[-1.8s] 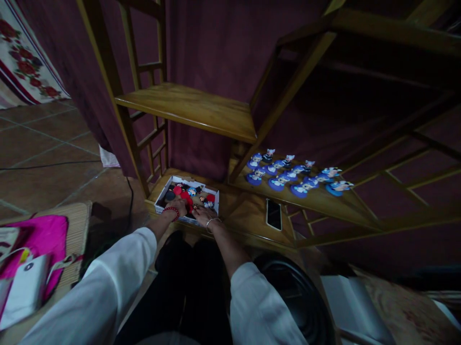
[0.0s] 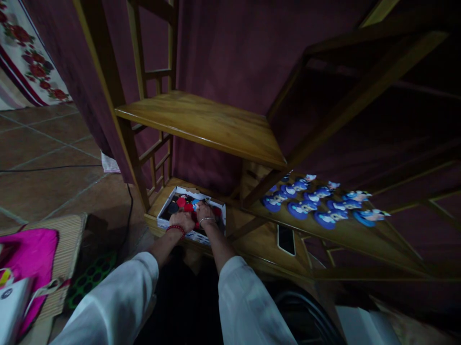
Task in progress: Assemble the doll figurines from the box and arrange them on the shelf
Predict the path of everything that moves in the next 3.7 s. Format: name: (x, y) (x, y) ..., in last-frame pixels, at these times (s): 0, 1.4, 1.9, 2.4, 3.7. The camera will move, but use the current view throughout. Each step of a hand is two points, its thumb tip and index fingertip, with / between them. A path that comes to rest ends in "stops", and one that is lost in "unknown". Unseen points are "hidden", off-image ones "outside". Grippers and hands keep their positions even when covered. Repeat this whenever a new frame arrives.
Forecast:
right hand: (199, 208)/(197, 207) (205, 224)/(206, 228) (206, 225)/(207, 230) (206, 223)/(205, 222) (210, 222)/(206, 213)

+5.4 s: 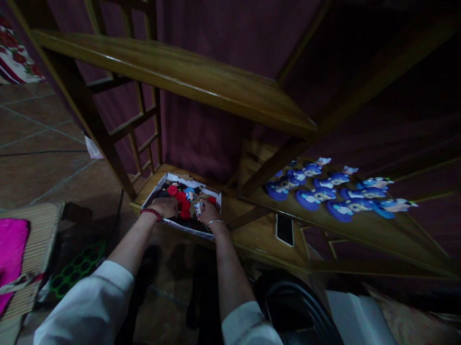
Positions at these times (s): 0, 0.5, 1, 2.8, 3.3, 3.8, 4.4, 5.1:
doll figurine with round blue base: (198, 208) (196, 209) (193, 210) (196, 210) (198, 209) (198, 205) (199, 199) (197, 193)
left hand: (178, 213)/(177, 213) (183, 216)/(187, 213) (185, 209)/(191, 202) unknown

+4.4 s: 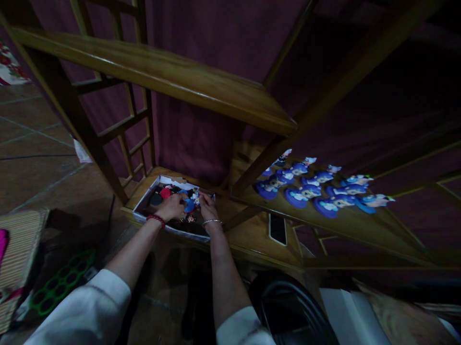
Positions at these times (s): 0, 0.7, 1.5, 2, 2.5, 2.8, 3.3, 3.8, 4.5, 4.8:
left hand: (186, 205)/(189, 202) (185, 198)/(187, 194) (186, 197)/(188, 192) (186, 197)/(188, 192) stops
right hand: (200, 195)/(197, 192) (194, 196)/(197, 193) (192, 199)/(193, 194) (192, 200)/(194, 194) (192, 198)/(195, 193) (193, 197)/(195, 190) stops

